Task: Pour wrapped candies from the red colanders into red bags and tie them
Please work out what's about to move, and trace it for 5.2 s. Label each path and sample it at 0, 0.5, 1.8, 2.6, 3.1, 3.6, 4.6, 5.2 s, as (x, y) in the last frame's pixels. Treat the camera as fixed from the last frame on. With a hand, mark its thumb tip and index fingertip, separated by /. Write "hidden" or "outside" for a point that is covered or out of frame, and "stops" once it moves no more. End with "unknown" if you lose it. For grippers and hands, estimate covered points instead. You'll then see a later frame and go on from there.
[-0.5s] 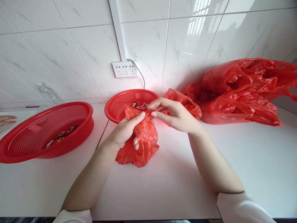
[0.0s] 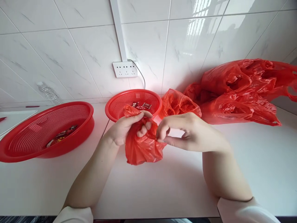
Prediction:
red plastic bag: (144, 144) (156, 146) (165, 155) (255, 145) outside stops
red plastic bag: hidden hidden hidden hidden (183, 107) (188, 100) (172, 141) (170, 144)
left hand: (144, 114)/(152, 117) (147, 116)/(154, 108) (135, 117)/(133, 125) (134, 124)/(131, 120) (136, 127)/(132, 120) (136, 126)/(133, 122) (127, 123)/(131, 126) (166, 153)/(146, 157)
right hand: (166, 135)/(167, 137) (151, 113)/(144, 110) (154, 141)/(147, 129) unknown

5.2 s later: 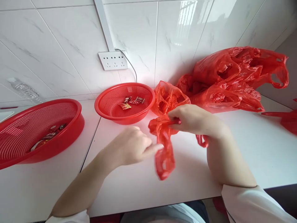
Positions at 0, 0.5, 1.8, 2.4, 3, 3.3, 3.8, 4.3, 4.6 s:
red plastic bag: (163, 138) (163, 129) (150, 137) (146, 142) (149, 143) (147, 149) (144, 144) (155, 141) (155, 141)
left hand: (159, 147)/(140, 153) (175, 164)/(161, 155) (137, 148)/(137, 146) unknown
right hand: (173, 125)/(183, 125) (171, 123)/(179, 126) (151, 132)/(152, 138) (153, 139)/(161, 140) (166, 146)/(168, 145) (150, 156)/(139, 150) (150, 163)/(136, 153) (145, 112)/(144, 116) (144, 131)/(137, 121)

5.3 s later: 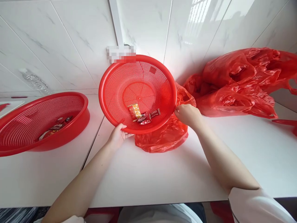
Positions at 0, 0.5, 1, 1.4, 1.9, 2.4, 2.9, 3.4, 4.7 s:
red plastic colander: (138, 95) (144, 93) (142, 92) (143, 92) stops
dark brown wrapped candy: (155, 113) (153, 116) (157, 119) (163, 132) (169, 141) (169, 141) (169, 141) (169, 141) hidden
red polka-dot wrapped candy: (146, 121) (146, 121) (146, 121) (146, 121) (148, 125) (149, 122) (157, 121) (169, 140) (169, 140)
dark red wrapped candy: (141, 118) (141, 118) (141, 118) (141, 118) (141, 118) (141, 118) (141, 118) (142, 120) (158, 143)
orange and yellow snack packet: (135, 111) (135, 111) (135, 111) (135, 111) (135, 111) (135, 111) (135, 111) (135, 111) (143, 113)
left hand: (127, 125)/(129, 124) (131, 127)/(132, 126) (129, 125)/(131, 123) (130, 126)/(131, 123) (130, 126)/(133, 123) (130, 126)/(133, 122) (130, 126)/(133, 123) (132, 126)/(134, 121) (132, 126)/(134, 125)
right hand: (176, 111)/(177, 116) (158, 119)/(154, 114) (155, 116)/(152, 118) (162, 126)/(162, 130) (150, 128)/(143, 124) (152, 120)/(146, 119) (160, 119)/(153, 120) (147, 127)/(139, 120) (147, 130)/(142, 123)

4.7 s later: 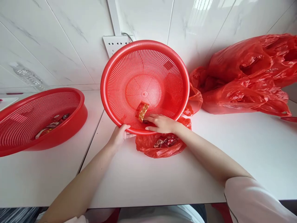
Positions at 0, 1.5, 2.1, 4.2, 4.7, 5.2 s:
red plastic colander: (145, 88) (142, 90) (135, 93) outside (6, 151) outside
red plastic colander: (42, 121) (42, 121) (42, 121) hidden (103, 96) (107, 91)
orange and yellow snack packet: (142, 111) (146, 122) (159, 129) hidden (160, 137) (160, 137)
left hand: (131, 125)/(133, 123) (130, 124)/(134, 122) (124, 121)/(127, 118) unknown
right hand: (147, 128)/(142, 121) (150, 125)/(147, 124) (162, 131)/(158, 132) (59, 159)/(61, 138) (59, 150)/(67, 131) (128, 143)/(117, 139)

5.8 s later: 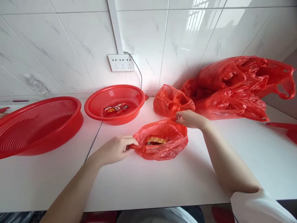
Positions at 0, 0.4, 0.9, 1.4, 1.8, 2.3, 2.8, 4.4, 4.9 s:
red plastic bag: (161, 141) (156, 125) (144, 123) (145, 120) (150, 129) (150, 126) (142, 131) (162, 129) (220, 151)
left hand: (134, 151)/(139, 153) (118, 96)/(119, 94) (128, 108)/(126, 99) (120, 86)/(123, 91) (157, 109)/(152, 110) (148, 95)/(149, 107) (139, 96)/(147, 96) (135, 115)/(131, 117) unknown
right hand: (178, 122)/(178, 124) (179, 90)/(181, 84) (172, 93)/(171, 92) (169, 88)/(169, 89) (150, 106)/(142, 107) (152, 104)/(148, 99) (156, 119)/(157, 120) (171, 117)/(167, 109) (222, 136)/(221, 137)

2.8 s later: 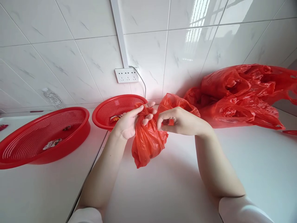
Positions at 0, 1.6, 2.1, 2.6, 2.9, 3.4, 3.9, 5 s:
red plastic bag: (148, 141) (168, 139) (233, 163) (268, 135) (296, 112) stops
red plastic bag: hidden hidden hidden hidden hidden (178, 110) (178, 103) (159, 114)
red plastic bag: hidden hidden hidden hidden hidden (183, 111) (188, 101) (179, 115)
left hand: (144, 106)/(152, 106) (141, 125)/(136, 126) unknown
right hand: (161, 129)/(162, 130) (176, 126)/(172, 118) (233, 146)/(232, 147) (275, 107)/(275, 103) (187, 126)/(184, 123) (179, 117)/(180, 113) (200, 93)/(188, 93) (178, 114)/(176, 112)

